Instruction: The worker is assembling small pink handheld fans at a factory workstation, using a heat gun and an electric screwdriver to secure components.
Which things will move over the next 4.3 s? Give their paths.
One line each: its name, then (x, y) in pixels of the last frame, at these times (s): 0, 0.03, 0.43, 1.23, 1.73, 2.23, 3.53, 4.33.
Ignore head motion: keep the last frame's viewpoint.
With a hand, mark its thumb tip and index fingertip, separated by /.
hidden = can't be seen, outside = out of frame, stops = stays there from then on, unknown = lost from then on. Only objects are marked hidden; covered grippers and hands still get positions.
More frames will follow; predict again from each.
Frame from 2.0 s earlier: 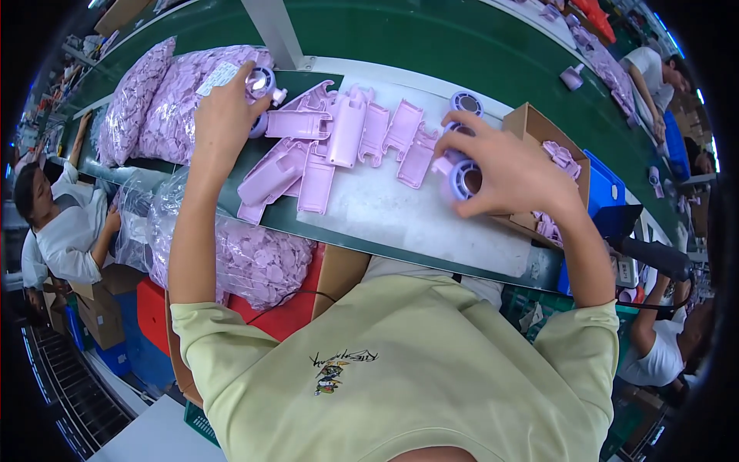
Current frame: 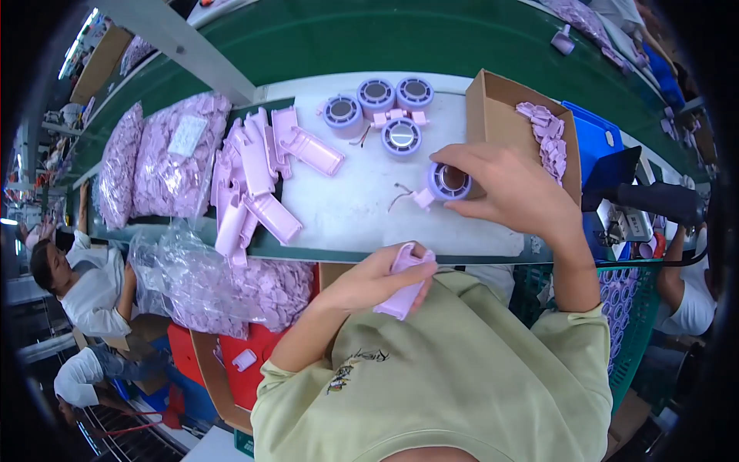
purple round fan head: (449, 180) (448, 187) (487, 227) (470, 181) (460, 177) (471, 206) (495, 198) (527, 229)
pink fan handle shell: (404, 283) (409, 285) (444, 282) (453, 256) (465, 249) (468, 274) (474, 250) (474, 290)
small pink hinge cover: hidden hidden hidden (537, 184) (464, 214) (473, 248) (462, 226) hidden
black electric screwdriver: (652, 200) (652, 200) (652, 200) (652, 200) (652, 200) (652, 200) (652, 200) (673, 282)
left hand: (420, 250)/(419, 261) (433, 257)/(431, 269) (475, 260)/(472, 269) (441, 216)/(482, 203) (468, 240)/(485, 205) (473, 243)/(482, 208) (451, 197)/(477, 206) (502, 249)/(505, 261)
right hand: (467, 198)/(445, 158) (467, 208)/(444, 165) (502, 251)/(476, 204) (557, 195)/(552, 174) (482, 232)/(486, 208) (484, 254)/(481, 241) (639, 185)/(671, 204) (674, 250)/(671, 244)

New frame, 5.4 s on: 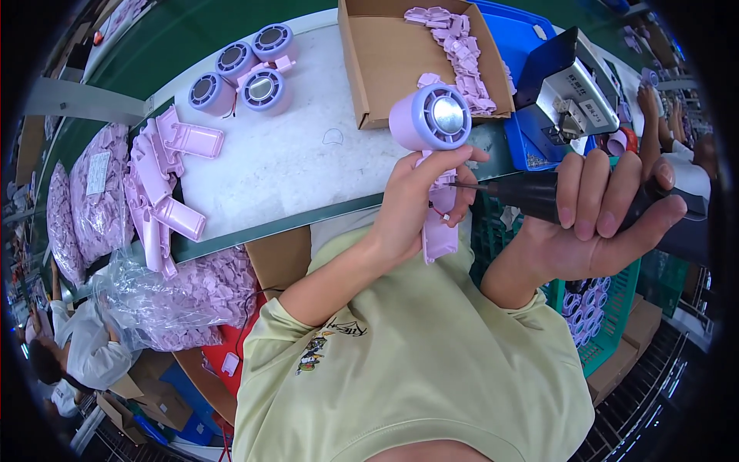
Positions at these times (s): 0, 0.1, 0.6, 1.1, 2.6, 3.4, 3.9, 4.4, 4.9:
purple round fan head: (432, 119) (433, 119) (432, 127) (436, 125) outside stops
purple round fan head: (266, 91) (266, 91) (266, 91) (266, 91) (266, 91) (258, 93) (315, 146) (247, 126) (271, 107)
pink fan handle shell: (440, 222) (441, 222) (442, 228) (444, 231) outside stops
pink fan handle shell: (196, 140) (196, 140) (196, 140) (196, 140) (196, 140) (192, 158) (296, 206) (286, 198) (313, 202)
black electric screwdriver: (589, 202) (588, 202) (587, 217) (594, 222) (648, 180) (614, 72) stops
left hand: (463, 149)/(483, 162) (464, 148)/(483, 162) (468, 155)/(484, 171) (466, 167)/(475, 174) (250, 1)/(238, 4) (221, 160)/(199, 147) (309, 173)/(324, 183) (248, 160)/(302, 135) (265, 160)/(321, 119)
right hand: (682, 226)/(668, 183) (681, 226)/(665, 180) (672, 250)/(655, 202) (655, 261)/(641, 210) (635, 159)/(631, 140) (256, 116)/(274, 65) (343, 144)/(292, 126) (437, 53)/(429, 25) (456, 64)/(450, 43)

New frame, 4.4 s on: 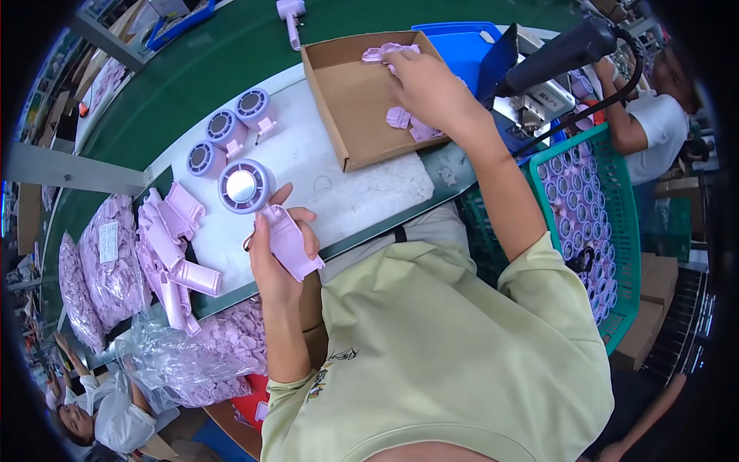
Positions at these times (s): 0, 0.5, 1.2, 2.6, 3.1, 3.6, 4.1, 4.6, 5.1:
purple round fan head: (245, 187) (263, 168) (308, 141) (325, 132) (380, 140) (326, 162) (339, 181) (379, 176) (419, 144)
pink fan handle shell: (291, 245) (314, 244) (359, 216) (371, 210) (402, 235) (408, 212) (382, 255) (404, 259) (436, 228)
small pink hinge cover: hidden (406, 83) (399, 81) (356, 173) (363, 184) (371, 196) (378, 217) (384, 236) (429, 204)
black electric screwdriver: (557, 58) (557, 58) (557, 58) (557, 58) (557, 58) (557, 58) (591, 87) (630, 124) (594, 171)
left hand: (252, 217)/(293, 187) (267, 214)/(307, 170) (343, 196)/(353, 153) (380, 189)/(374, 150) (397, 201)/(384, 159) (360, 177)/(372, 163) (347, 195)/(358, 213) (389, 204)/(396, 218) (434, 171)/(444, 187)
right hand: (395, 87)/(382, 63) (414, 91)/(405, 73) (391, 96)/(392, 80) (383, 173)/(372, 148) (427, 178)/(406, 163) (404, 189)/(415, 163) (527, 70)/(541, 63) (594, 90)/(596, 92) (643, 161)/(631, 136)

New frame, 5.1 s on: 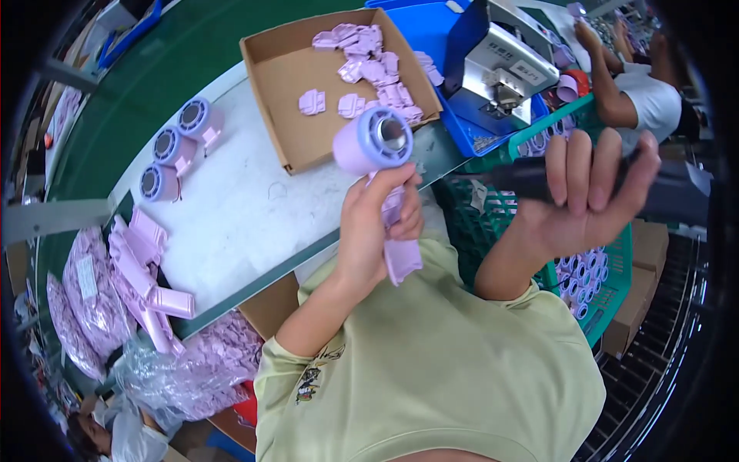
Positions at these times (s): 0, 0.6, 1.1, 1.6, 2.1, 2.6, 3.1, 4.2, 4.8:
purple round fan head: (374, 141) (399, 135) (397, 136) (360, 109) outside stops
purple round fan head: (199, 118) (199, 118) (199, 118) (199, 118) (199, 118) (199, 116) (219, 143) (189, 188) (190, 191)
pink fan handle shell: (398, 239) (408, 245) (413, 246) (372, 208) outside stops
pink fan handle shell: (148, 231) (148, 231) (148, 231) (148, 231) (150, 233) (151, 235) (209, 250) (235, 264) (258, 258)
small pink hinge cover: (393, 206) (406, 210) (410, 213) hidden hidden hidden hidden hidden hidden
small pink hinge cover: hidden hidden hidden hidden hidden hidden hidden (337, 43) (333, 59)
black electric screwdriver: (595, 185) (552, 200) (546, 213) (634, 199) (528, 14) stops
left hand: (396, 167)/(409, 185) (418, 171)/(426, 189) (421, 170)/(423, 188) (393, 132)/(402, 144) (230, 20)/(217, 15) (156, 211)/(142, 215) (231, 258)/(222, 231) (189, 243)/(248, 191) (237, 236)/(243, 173)
right hand: (650, 162)/(638, 132) (628, 169)/(609, 137) (630, 191)/(600, 170) (650, 210)/(643, 170) (543, 84)/(569, 81) (205, 116)/(197, 89) (225, 154)/(216, 116) (336, 48)/(339, 36) (335, 68)/(327, 49)

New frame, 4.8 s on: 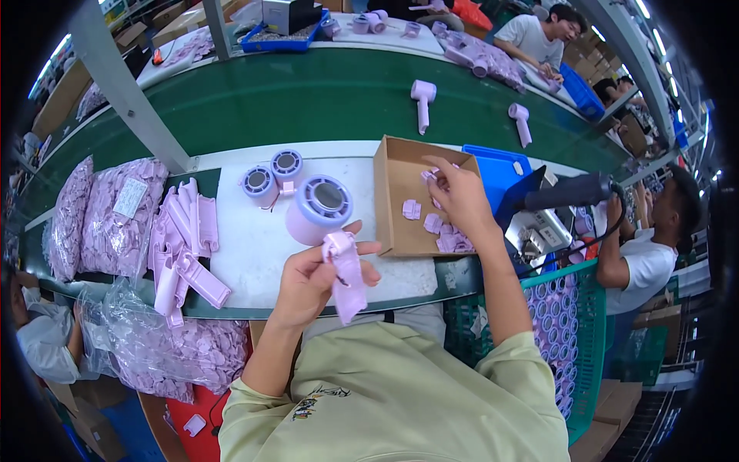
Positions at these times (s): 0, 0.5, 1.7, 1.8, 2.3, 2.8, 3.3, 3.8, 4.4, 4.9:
purple round fan head: (320, 209) (361, 186) (365, 214) (349, 205) (380, 231) (432, 238) (450, 242) (452, 250) (451, 114) (419, 92)
pink fan handle shell: (348, 282) (381, 260) (404, 278) (397, 272) (396, 303) (425, 308) (440, 311) (442, 323) (412, 174) (440, 116)
small pink hinge cover: (431, 177) (375, 223) (388, 256) (376, 246) (371, 277) (410, 291) (436, 291) (440, 305) hidden hidden
black electric screwdriver: (566, 193) (566, 193) (566, 193) (566, 193) (607, 280) (599, 283) (557, 298) (550, 309) (608, 305) (561, 207)
left hand: (332, 260)/(353, 222) (380, 246)/(394, 215) (386, 235)/(414, 226) (375, 225)/(408, 217) (371, 258)/(390, 260) (423, 266)/(435, 273) (452, 266)/(460, 275) (458, 278)/(463, 286) (440, 140)/(437, 151) (392, 75)/(379, 87)
right hand: (430, 184)/(430, 167) (396, 231)/(397, 209) (420, 257)/(415, 259) (526, 229)/(555, 231) (594, 247)/(605, 246) (585, 258)/(592, 252) (565, 285)/(580, 276) (557, 295)/(576, 297) (608, 305)/(615, 286) (530, 268)/(558, 268)

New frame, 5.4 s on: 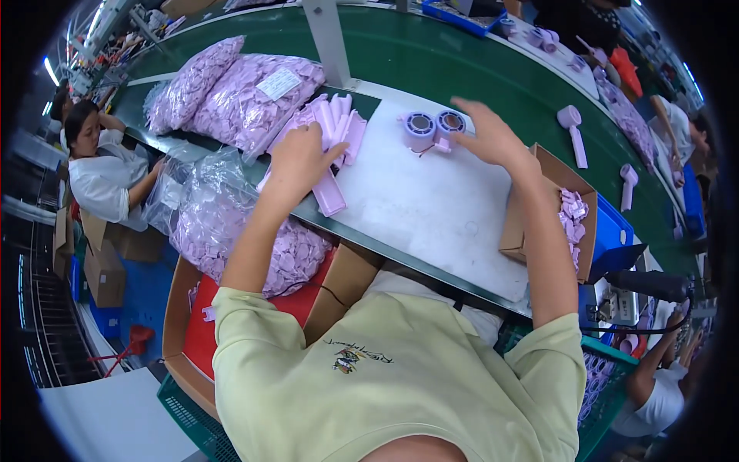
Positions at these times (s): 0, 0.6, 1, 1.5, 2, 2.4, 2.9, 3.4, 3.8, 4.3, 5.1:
purple round fan head: (451, 126) (473, 189) (476, 193) (557, 210) (543, 221) (495, 184) (492, 181) (506, 198) (504, 228) (508, 187) (509, 218)
pink fan handle shell: (353, 139) (391, 154) (428, 190) (476, 203) (495, 260) (469, 246) (488, 254) (497, 274) (510, 289) (504, 274) (484, 286)
small pink hinge cover: hidden hidden hidden hidden hidden (558, 221) (550, 203) (500, 239) (514, 269) (505, 239) (494, 260)
black electric screwdriver: (647, 284) (647, 284) (647, 284) (647, 284) (647, 284) (647, 284) (647, 284) (647, 284) (647, 284) (647, 284) (657, 337)
left hand: (336, 145)/(316, 139) (377, 148)/(373, 142) (427, 182)/(430, 163) (468, 208)/(481, 194) (513, 263)/(517, 269) (473, 221)/(502, 227) (495, 233)/(513, 211) (491, 263)/(512, 237) (518, 253)/(527, 242) (504, 214)/(526, 228) (497, 235)/(511, 260)
right hand: (458, 125)/(467, 97) (472, 211)/(479, 176) (472, 209)/(482, 178) (544, 236)/(579, 206) (536, 247)/(567, 206) (555, 224)/(563, 208) (557, 218)/(563, 205) (510, 257)/(518, 236) (511, 276)/(499, 267) (627, 277)/(649, 303) (654, 314)/(658, 318)

